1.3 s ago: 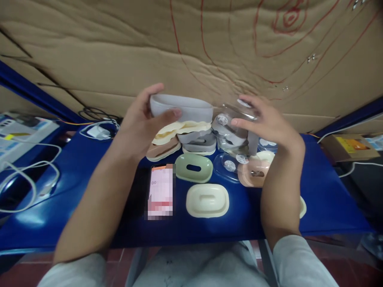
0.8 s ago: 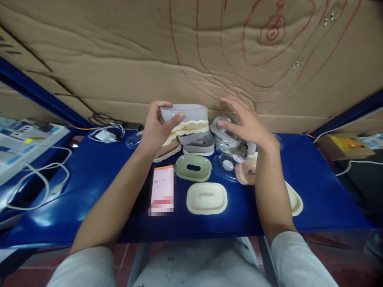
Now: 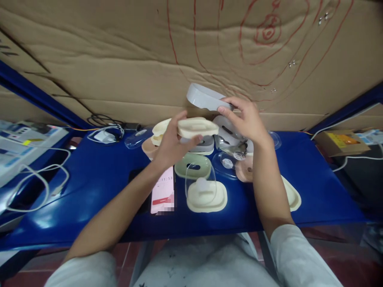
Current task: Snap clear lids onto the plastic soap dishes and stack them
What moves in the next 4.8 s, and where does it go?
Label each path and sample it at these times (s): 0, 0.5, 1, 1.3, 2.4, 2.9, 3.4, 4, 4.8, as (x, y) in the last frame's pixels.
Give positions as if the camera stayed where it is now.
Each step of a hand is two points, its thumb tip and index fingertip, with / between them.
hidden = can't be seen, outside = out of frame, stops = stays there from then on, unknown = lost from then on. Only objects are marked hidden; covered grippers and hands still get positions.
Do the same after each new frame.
gray oval soap dish shell: (208, 98) (215, 116) stops
cream soap dish tray: (198, 127) (201, 142) (203, 153) stops
clear lid with round sticker: (200, 182) (207, 192) (212, 190) (220, 188) (253, 195) (304, 177) (290, 165) stops
pink slotted soap dish insert: (247, 169) (247, 169) (247, 169) (247, 169) (247, 169) (247, 169) (257, 171) (216, 192) (219, 193)
right hand: (217, 109)/(215, 107) (194, 206)/(183, 206) (212, 224)/(206, 229) (235, 211)/(221, 211) (261, 214)/(256, 209) (308, 195)/(307, 190) (262, 184)/(262, 174) (221, 210)/(212, 206) (237, 183)/(234, 168)

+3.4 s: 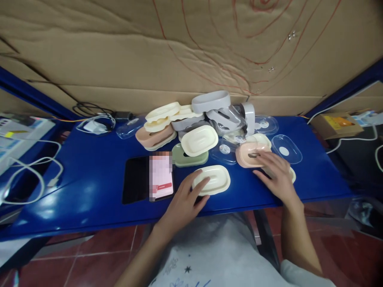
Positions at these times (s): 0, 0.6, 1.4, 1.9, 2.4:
pink slotted soap dish insert: (253, 155) (213, 175) (216, 177) (211, 174) (207, 172)
clear lid with round sticker: (242, 142) (242, 142) (242, 142) (240, 147) (213, 172)
right hand: (258, 168)/(258, 158) (219, 193)/(210, 189) (234, 168)/(231, 153) (239, 162)/(238, 145) (226, 192)/(221, 176)

